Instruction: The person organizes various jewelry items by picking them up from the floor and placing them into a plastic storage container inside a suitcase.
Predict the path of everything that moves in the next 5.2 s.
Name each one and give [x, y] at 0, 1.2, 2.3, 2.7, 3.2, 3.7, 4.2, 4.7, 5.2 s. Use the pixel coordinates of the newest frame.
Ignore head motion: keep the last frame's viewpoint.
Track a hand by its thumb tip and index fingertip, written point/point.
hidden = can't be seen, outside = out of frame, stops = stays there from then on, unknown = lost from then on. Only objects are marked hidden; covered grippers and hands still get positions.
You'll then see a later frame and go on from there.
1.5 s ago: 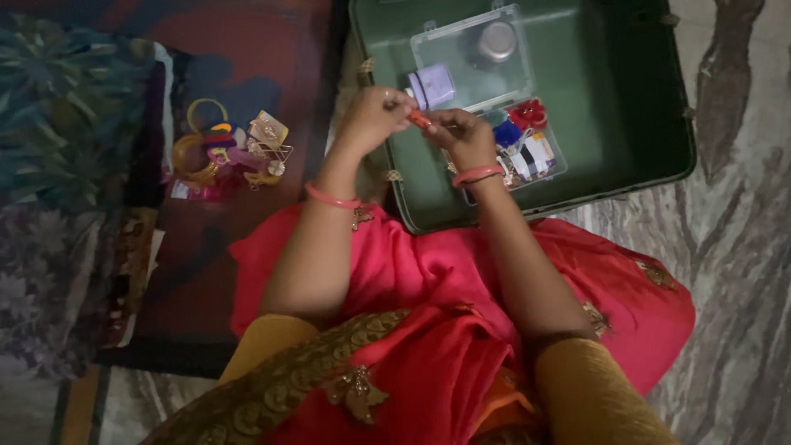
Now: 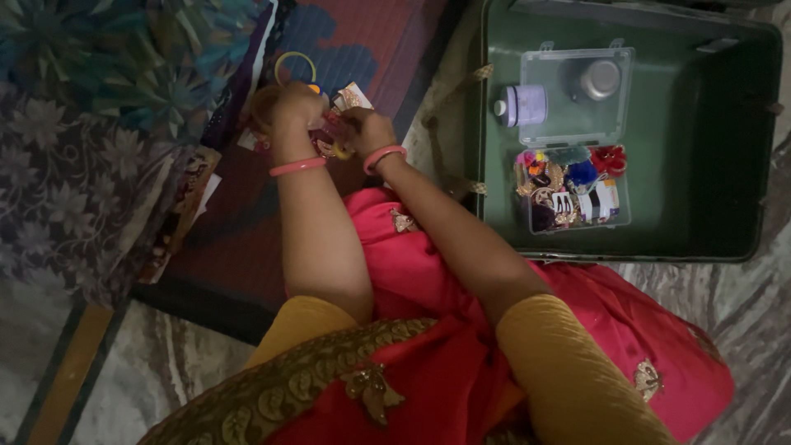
small black hair clip: hidden hidden hidden [560, 191] [574, 180] [576, 174] [558, 162] [502, 135] [400, 113]
left hand: [310, 108]/[305, 107] [591, 196]/[600, 178] [540, 205]/[552, 199] [543, 199]/[558, 188] [566, 185]/[568, 174] [565, 171]/[569, 162] [552, 155]/[557, 152] [494, 125]/[494, 121] [392, 100]/[392, 103]
right hand: [345, 126]/[342, 114] [599, 188]/[601, 182] [547, 217]/[556, 214] [560, 196]/[566, 192] [572, 188]/[579, 179] [583, 184]/[588, 176] [563, 169]/[566, 165] [513, 138]/[518, 134] [407, 117]/[407, 108]

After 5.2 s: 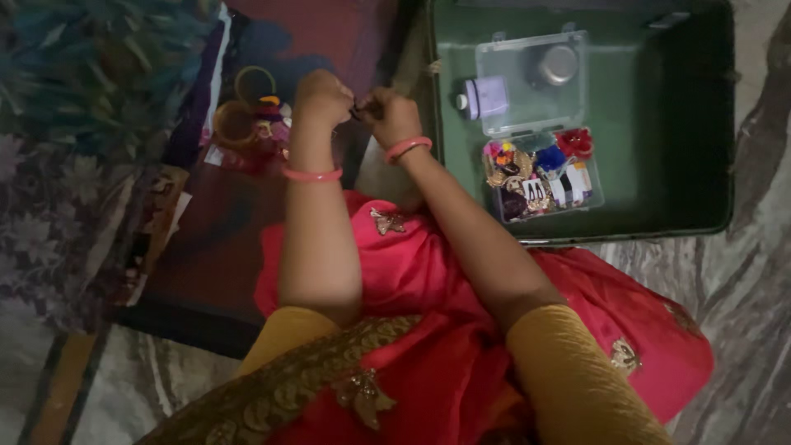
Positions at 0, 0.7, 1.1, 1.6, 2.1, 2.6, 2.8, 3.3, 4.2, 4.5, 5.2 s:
small black hair clip: [356, 110] hidden hidden [328, 133] stops
dark purple scrunchie: [513, 205] [513, 205] [513, 205] [513, 205] [513, 205] [513, 205] [512, 209] [525, 175] [495, 147] [456, 130] [358, 113]
left hand: [348, 98]/[349, 101] [325, 85]/[324, 88] [333, 77]/[328, 80] [422, 72]/[420, 70] [531, 175]/[531, 164] [512, 199]/[517, 195] [510, 198]/[515, 196] [519, 175]/[518, 162] [487, 144]/[489, 130] [446, 125]/[445, 111] [348, 111]/[346, 100]
right hand: [363, 113]/[362, 104] [334, 106]/[336, 101] [338, 98]/[341, 92] [425, 85]/[426, 77] [535, 173]/[535, 163] [524, 198]/[527, 192] [518, 208]/[524, 199] [536, 178]/[546, 170] [511, 149]/[519, 144] [471, 131]/[481, 125] [372, 113]/[383, 105]

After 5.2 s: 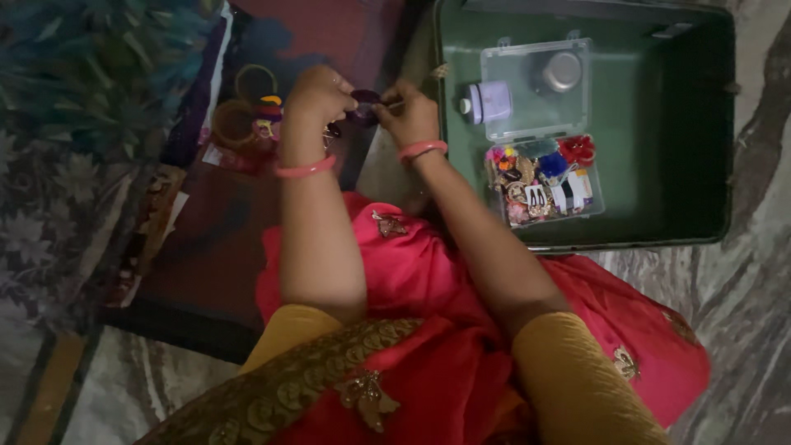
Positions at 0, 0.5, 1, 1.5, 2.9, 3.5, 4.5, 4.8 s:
dark purple scrunchie: [363, 108] [332, 94] [345, 96] hidden [335, 113] stops
white card of hair clips: [536, 199] [536, 199] [536, 199] [536, 199] [536, 199] [516, 195] [516, 170] [517, 168]
left hand: [353, 105]/[351, 95] [314, 79]/[313, 80] [330, 79]/[323, 80] [341, 62]/[336, 63] [531, 197]/[530, 191] [501, 205]/[497, 198] [506, 171]/[506, 167] [507, 165]/[505, 159]
right hand: [377, 108]/[388, 100] [343, 93]/[349, 84] [340, 98]/[340, 89] [350, 89]/[348, 70] [539, 187]/[543, 180] [509, 209]/[527, 192] [539, 182]/[539, 174] [542, 180]/[544, 172]

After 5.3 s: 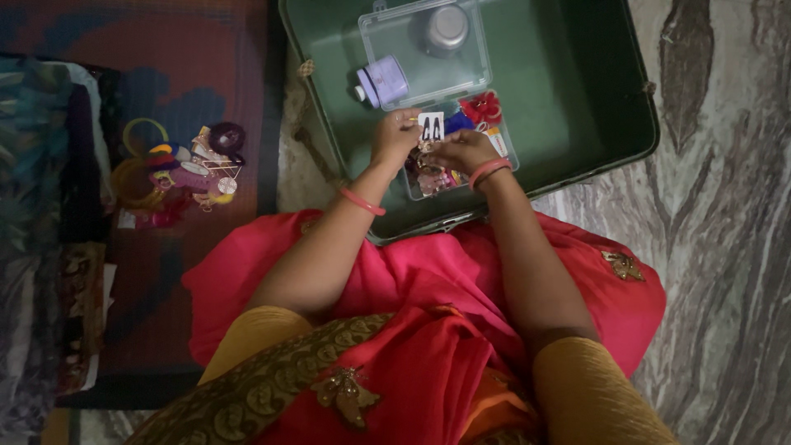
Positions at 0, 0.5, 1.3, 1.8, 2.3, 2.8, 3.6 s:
white card of hair clips: [431, 131] [436, 129] [408, 106] [339, 79] [248, 132] [211, 188] [201, 200]
left hand: [421, 127]/[419, 111] [422, 128]/[424, 126] [391, 105]/[393, 103] [321, 79]/[323, 75] [228, 141]/[232, 137] [205, 200]/[203, 195] [199, 214]/[193, 214]
right hand: [441, 144]/[443, 142] [449, 131]/[447, 132] [420, 112]/[419, 113] [354, 84]/[352, 86] [261, 130]/[263, 131] [221, 178]/[221, 176] [212, 194]/[202, 190]

